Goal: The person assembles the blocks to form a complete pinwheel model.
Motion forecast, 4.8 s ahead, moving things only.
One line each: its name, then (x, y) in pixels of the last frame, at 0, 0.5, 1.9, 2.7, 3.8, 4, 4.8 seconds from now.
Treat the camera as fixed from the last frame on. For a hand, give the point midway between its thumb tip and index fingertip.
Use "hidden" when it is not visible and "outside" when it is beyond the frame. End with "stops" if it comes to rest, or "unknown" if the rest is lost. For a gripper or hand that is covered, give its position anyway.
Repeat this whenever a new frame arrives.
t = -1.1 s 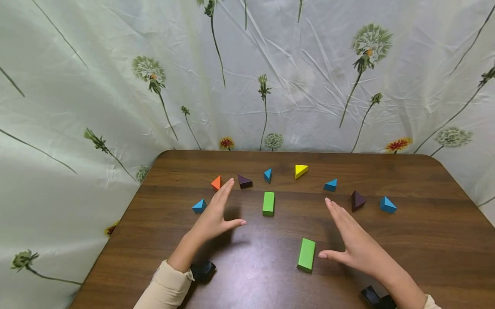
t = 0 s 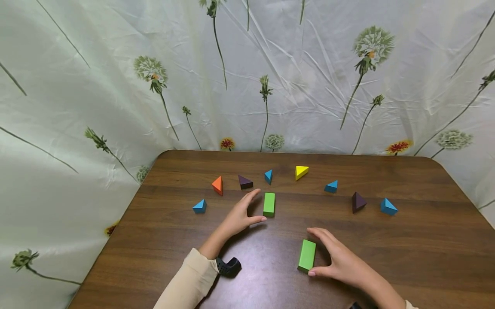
green rectangular block: (269, 204) (269, 204) (284, 205) stops
green rectangular block: (306, 256) (307, 256) (293, 235) (289, 233) (285, 228) stops
left hand: (261, 204) (265, 203) (281, 204) (280, 201) (280, 201) (280, 202) (282, 213)
right hand: (306, 252) (304, 258) (290, 236) (289, 233) (285, 228) stops

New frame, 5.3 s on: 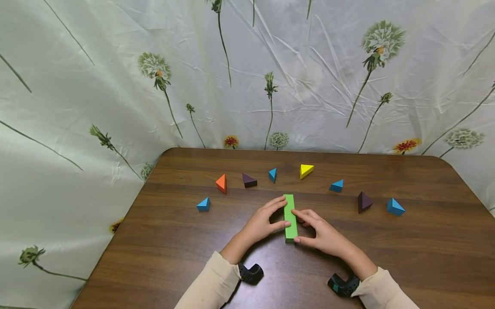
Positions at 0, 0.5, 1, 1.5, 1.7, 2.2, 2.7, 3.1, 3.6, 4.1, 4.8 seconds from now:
right hand: (291, 225) (291, 225) (292, 223) (299, 212) (309, 205) (348, 192) (380, 189) (392, 195) (394, 202) (394, 204) (397, 200)

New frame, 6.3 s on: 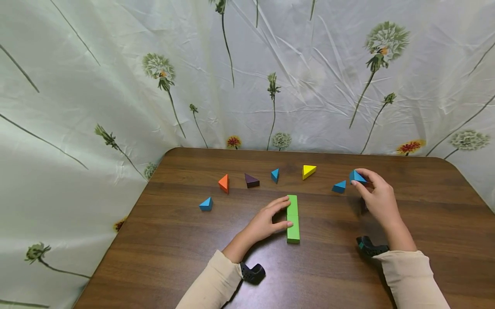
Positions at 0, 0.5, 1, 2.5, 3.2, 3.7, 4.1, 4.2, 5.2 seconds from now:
blue triangular block: (357, 177) (330, 176) (311, 180) (297, 187) (292, 189) stops
right hand: (355, 177) (326, 175) (307, 178) (298, 186) (293, 188) (292, 191) unknown

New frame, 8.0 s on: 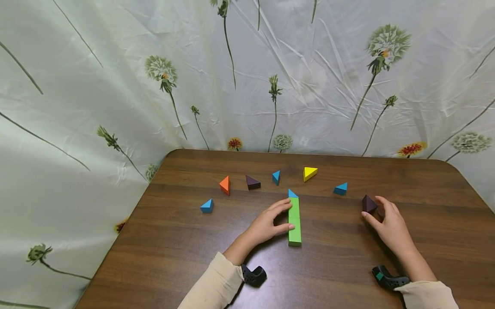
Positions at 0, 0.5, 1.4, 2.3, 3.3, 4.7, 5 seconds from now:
dark purple triangular block: (369, 204) (368, 202) (351, 189) (317, 186) (301, 194) stops
right hand: (370, 205) (371, 205) (353, 191) (319, 188) (303, 194) (298, 195) (298, 196)

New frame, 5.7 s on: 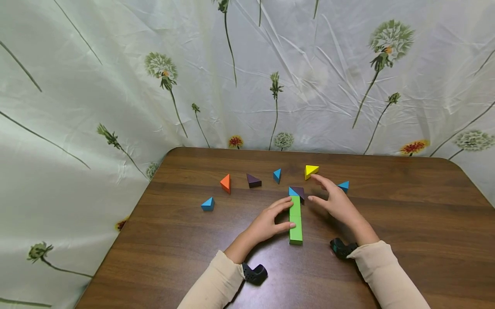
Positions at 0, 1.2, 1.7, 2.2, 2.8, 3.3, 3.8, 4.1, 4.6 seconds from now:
blue triangular block: (344, 185) (344, 185) (344, 185) (343, 186) (343, 186) (341, 182) (332, 178) (323, 175) (311, 175)
right hand: (309, 186) (345, 183) (346, 186) (346, 185) (346, 184) (343, 180) (333, 176) (324, 173) (313, 174)

